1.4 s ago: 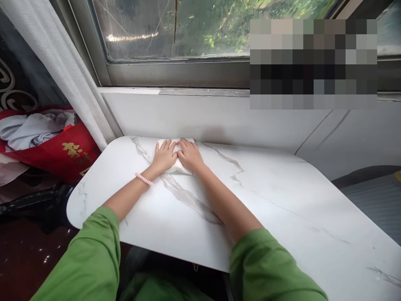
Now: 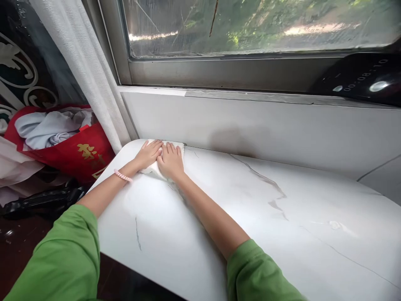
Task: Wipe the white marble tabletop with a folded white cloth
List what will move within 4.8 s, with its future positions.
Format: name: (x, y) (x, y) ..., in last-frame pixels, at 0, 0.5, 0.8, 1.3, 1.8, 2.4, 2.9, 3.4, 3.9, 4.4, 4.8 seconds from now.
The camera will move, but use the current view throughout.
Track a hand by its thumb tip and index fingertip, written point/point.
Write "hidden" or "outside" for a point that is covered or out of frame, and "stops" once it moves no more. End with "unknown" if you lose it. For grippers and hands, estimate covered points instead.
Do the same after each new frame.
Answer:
folded white cloth: (160, 161) (110, 223) (111, 214) (141, 160) (146, 156) (123, 218) (137, 203) (183, 159) (186, 188) (208, 251) (223, 205)
left hand: (159, 150)/(164, 144) (103, 212)/(111, 191) (106, 199)/(114, 184) (140, 151)/(145, 145) (144, 147)/(148, 141) (120, 205)/(128, 187) (136, 191)/(141, 177) (185, 150)/(188, 144) (185, 178)/(191, 166) (205, 235)/(219, 210) (225, 195)/(228, 178)
right hand: (160, 155)/(162, 145) (95, 235)/(102, 198) (99, 217)/(104, 192) (138, 155)/(138, 147) (143, 152)/(143, 144) (117, 220)/(120, 196) (133, 206)/(135, 183) (185, 157)/(182, 147) (186, 189)/(185, 171) (208, 260)/(201, 222) (226, 208)/(220, 184)

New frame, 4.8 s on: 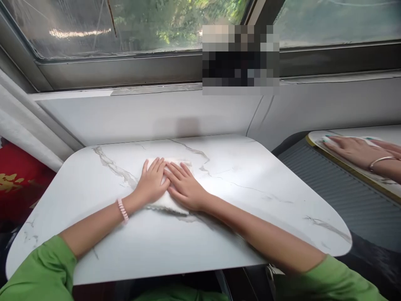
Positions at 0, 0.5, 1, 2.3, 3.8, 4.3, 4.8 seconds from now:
folded white cloth: (167, 186) (171, 153) (184, 177) (204, 153) (295, 202) (254, 159) (235, 145)
left hand: (167, 177)/(168, 163) (170, 147)/(171, 141) (182, 168)/(180, 156) (208, 150)/(206, 141) (315, 210)/(306, 185) (266, 160)/(259, 147) (241, 142)/(238, 132)
right hand: (168, 188)/(162, 170) (171, 154)/(166, 143) (186, 178)/(177, 162) (210, 149)/(205, 137) (313, 203)/(296, 181) (264, 158)/(253, 146) (245, 141)/(235, 134)

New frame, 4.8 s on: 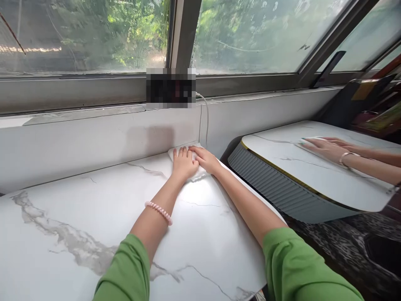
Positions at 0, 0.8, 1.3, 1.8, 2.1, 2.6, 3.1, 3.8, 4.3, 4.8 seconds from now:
folded white cloth: (190, 162) (240, 228) (221, 225) (168, 180) (164, 175) (185, 251) (182, 275) (134, 182) (135, 197) outside
left hand: (193, 160)/(189, 150) (250, 230)/(235, 203) (231, 226)/(218, 204) (172, 173)/(166, 163) (166, 170)/(162, 160) (190, 245)/(183, 213) (192, 271)/(182, 229) (134, 178)/(134, 166) (136, 196)/(134, 181) outside/(128, 255)
right hand: (197, 158)/(187, 151) (246, 224)/(232, 203) (231, 219)/(213, 203) (173, 171)/(165, 169) (167, 168)/(162, 161) (188, 242)/(179, 218) (184, 258)/(172, 227) (133, 172)/(130, 168) (139, 189)/(133, 178) outside/(114, 264)

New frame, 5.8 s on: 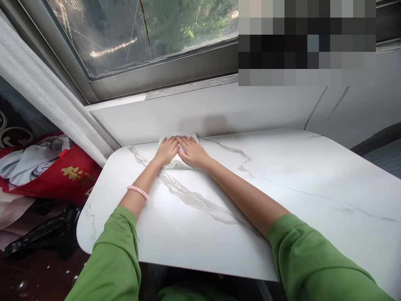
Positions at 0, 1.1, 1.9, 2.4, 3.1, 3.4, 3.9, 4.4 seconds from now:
folded white cloth: (179, 151) (145, 171) (131, 179) (106, 221) (131, 159) (131, 158) (126, 192) (144, 237)
left hand: (178, 146)/(181, 141) (146, 166)/(149, 157) (130, 175)/(133, 164) (103, 216)/(106, 197) (130, 153)/(132, 148) (130, 153)/(132, 147) (125, 186)/(127, 173) (144, 232)/(145, 206)
right hand: (180, 151)/(177, 138) (144, 174)/(142, 157) (129, 183)/(128, 165) (104, 227)/(98, 202) (128, 160)/(129, 146) (128, 159)/(129, 146) (128, 192)/(123, 175) (149, 245)/(137, 214)

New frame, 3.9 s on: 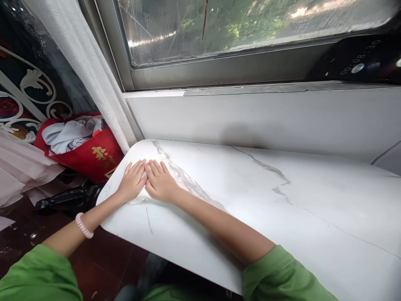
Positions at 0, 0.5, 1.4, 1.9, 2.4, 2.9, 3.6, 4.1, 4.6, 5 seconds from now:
folded white cloth: (145, 181) (161, 229) (198, 152) (221, 201) (246, 218) (244, 155) (253, 169) (367, 295) (320, 223) (304, 170)
left hand: (145, 175)/(149, 163) (160, 224)/(166, 199) (198, 149)/(200, 142) (230, 199)/(229, 181) (259, 217)/(259, 197) (250, 150)/(252, 144) (257, 164)/(258, 153) outside (343, 228)/(349, 205) (319, 169)/(322, 156)
right hand: (147, 182)/(145, 164) (164, 238)/(156, 205) (200, 153)/(198, 140) (230, 206)/(225, 181) (255, 222)/(255, 192) (254, 153)/(247, 138) (263, 168)/(254, 151) outside/(385, 261) (341, 221)/(333, 192) (322, 165)/(311, 151)

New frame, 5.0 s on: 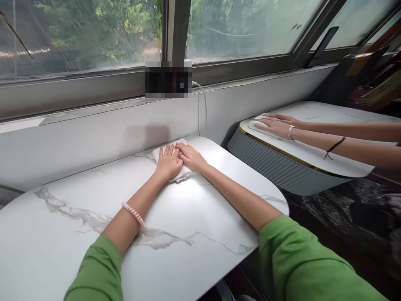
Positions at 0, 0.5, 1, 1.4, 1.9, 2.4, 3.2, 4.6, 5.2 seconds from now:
folded white cloth: (176, 161) (172, 155) (235, 202) (255, 212) (215, 163) (195, 146) (247, 197) (169, 158) (169, 159)
left hand: (180, 158)/(178, 148) (177, 152)/(176, 145) (247, 199)/(234, 179) (274, 213)/(259, 190) (223, 161)/(217, 148) (200, 142)/(198, 134) (265, 200)/(257, 180) (174, 156)/(173, 146) (174, 158)/(173, 148)
right hand: (180, 154)/(174, 146) (178, 149)/(171, 144) (241, 189)/(227, 178) (266, 202)/(249, 186) (219, 155)/(210, 146) (200, 139)/(193, 133) (261, 191)/(246, 174) (174, 153)/(168, 145) (175, 154)/(169, 147)

